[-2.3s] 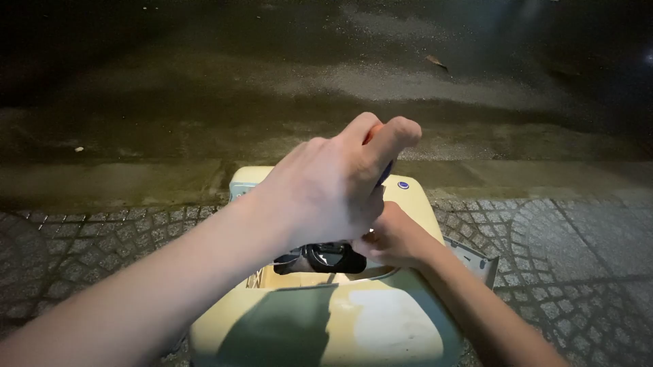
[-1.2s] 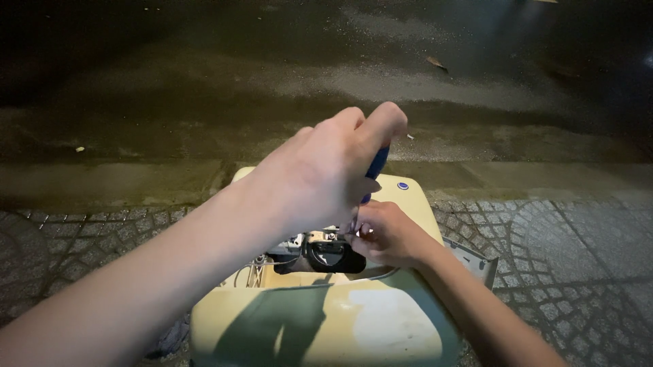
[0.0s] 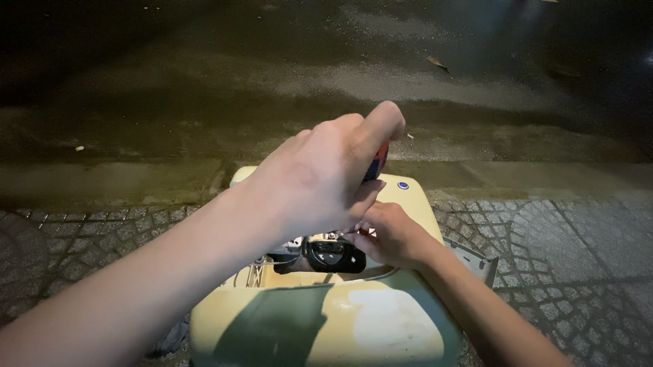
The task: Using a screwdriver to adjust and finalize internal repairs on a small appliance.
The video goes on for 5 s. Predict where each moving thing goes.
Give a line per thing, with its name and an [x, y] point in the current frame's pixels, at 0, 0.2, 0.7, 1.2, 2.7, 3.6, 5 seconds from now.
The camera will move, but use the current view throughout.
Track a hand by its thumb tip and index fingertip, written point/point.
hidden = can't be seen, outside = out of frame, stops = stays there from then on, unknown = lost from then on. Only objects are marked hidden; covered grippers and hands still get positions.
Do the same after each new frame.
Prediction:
orange and blue screwdriver: [374, 168] [374, 169] [368, 171] [361, 174] [346, 181] [352, 169] [353, 178]
left hand: [365, 186]/[382, 145] [367, 186]/[382, 145] [368, 183]/[380, 142] [369, 187]/[374, 144] [355, 209]/[363, 153] [347, 191]/[366, 138] [359, 197]/[365, 143]

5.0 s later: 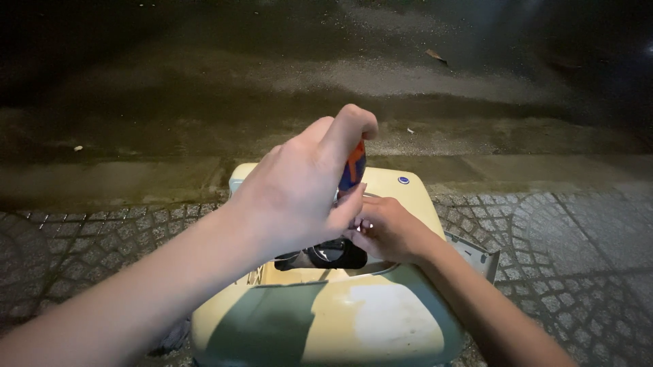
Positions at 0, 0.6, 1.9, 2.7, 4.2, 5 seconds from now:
orange and blue screwdriver: [352, 173] [344, 186] [378, 181] [372, 179] [370, 199] [379, 190]
left hand: [358, 192]/[364, 138] [350, 205]/[353, 156] [372, 195]/[395, 151] [365, 195]/[386, 149] [372, 206]/[391, 164] [377, 205]/[399, 161]
right hand: [346, 231]/[347, 227] [358, 229]/[342, 227] [359, 233]/[364, 231] [352, 233]/[357, 229] [357, 231]/[362, 230] [359, 230]/[360, 227]

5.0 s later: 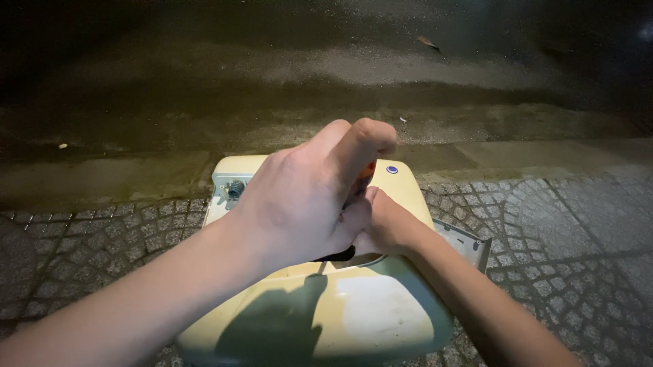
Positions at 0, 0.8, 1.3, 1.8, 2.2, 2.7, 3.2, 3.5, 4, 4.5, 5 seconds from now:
orange and blue screwdriver: [363, 179] [362, 180] [343, 194] [328, 207] [334, 208] [350, 187] [342, 170] [340, 169] [341, 170] [337, 184] [325, 203]
left hand: [362, 196]/[383, 148] [359, 193]/[381, 150] [349, 199]/[363, 160] [332, 212]/[338, 187] [333, 216]/[345, 188] [347, 207]/[368, 155] [349, 188]/[362, 136] [349, 187]/[358, 137] [348, 186]/[357, 136] [342, 199]/[352, 154] [335, 209]/[338, 171]
right hand: [349, 221]/[350, 218] [346, 219]/[345, 214] [348, 219]/[346, 213] [354, 224]/[350, 218] [352, 223]/[343, 216] [346, 227]/[349, 220] [340, 227]/[333, 220] [339, 228]/[337, 224] [338, 228]/[336, 222] [340, 227]/[354, 229] [342, 221]/[347, 222]

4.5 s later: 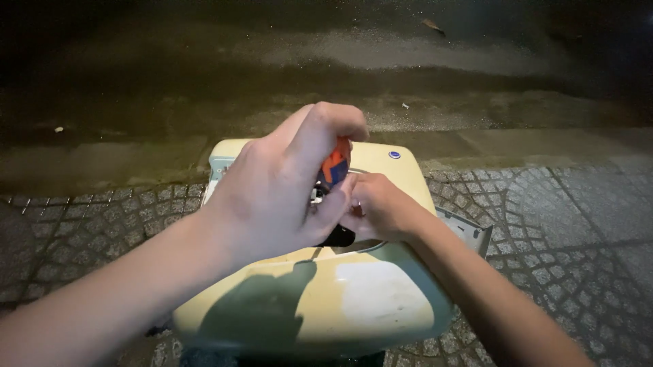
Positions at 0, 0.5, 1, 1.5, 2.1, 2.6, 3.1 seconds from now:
orange and blue screwdriver: [336, 167] [323, 187] [345, 188] [358, 182] [362, 183] [388, 274] [362, 158]
left hand: [342, 183]/[352, 135] [334, 194]/[337, 153] [355, 192]/[364, 160] [367, 185]/[385, 147] [368, 193]/[379, 157] [423, 323]/[453, 343] [353, 94]/[405, 122]
right hand: [340, 214]/[353, 216] [342, 207]/[346, 208] [348, 220]/[348, 208] [346, 220]/[346, 210] [346, 217]/[346, 210] [344, 217]/[333, 214] [334, 211]/[336, 208]

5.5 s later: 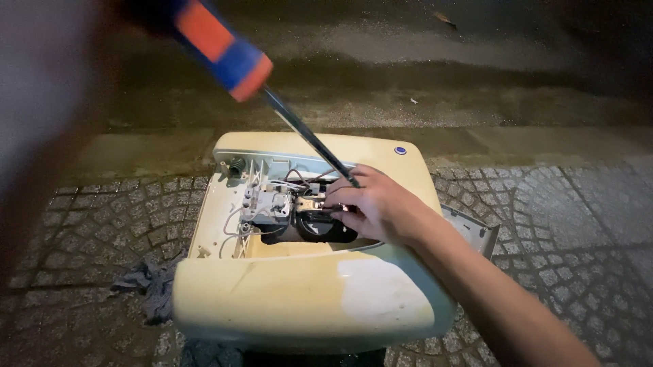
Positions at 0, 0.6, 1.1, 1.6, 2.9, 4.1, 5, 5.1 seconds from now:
orange and blue screwdriver: hidden [291, 122] [299, 134] [298, 136] [305, 141] stops
right hand: [335, 216]/[324, 204] [332, 219]/[322, 204] [324, 204]/[327, 202] [321, 212]/[314, 208] [318, 206]/[325, 206] [320, 210]/[326, 209] stops

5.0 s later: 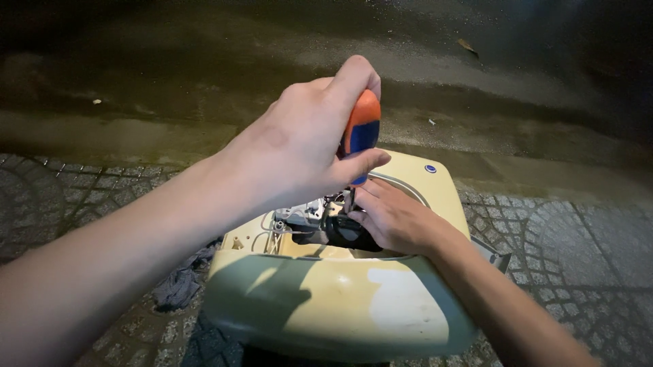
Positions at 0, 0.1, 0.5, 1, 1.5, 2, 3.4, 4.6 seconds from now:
orange and blue screwdriver: [361, 143] [361, 143] [359, 144] [358, 146] [371, 164] [369, 164] [365, 306] [381, 183]
left hand: [384, 161]/[367, 105] [383, 162]/[365, 106] [380, 163]/[363, 107] [380, 163]/[362, 108] [382, 180]/[381, 124] [380, 180]/[379, 129] [365, 283]/[377, 269] [364, 211]/[366, 197]
right hand: [349, 215]/[355, 213] [349, 215]/[356, 213] [350, 216]/[361, 215] [352, 216]/[362, 214] [363, 218]/[363, 215] [358, 217]/[358, 210] [364, 235]/[349, 206] [358, 212]/[369, 222]

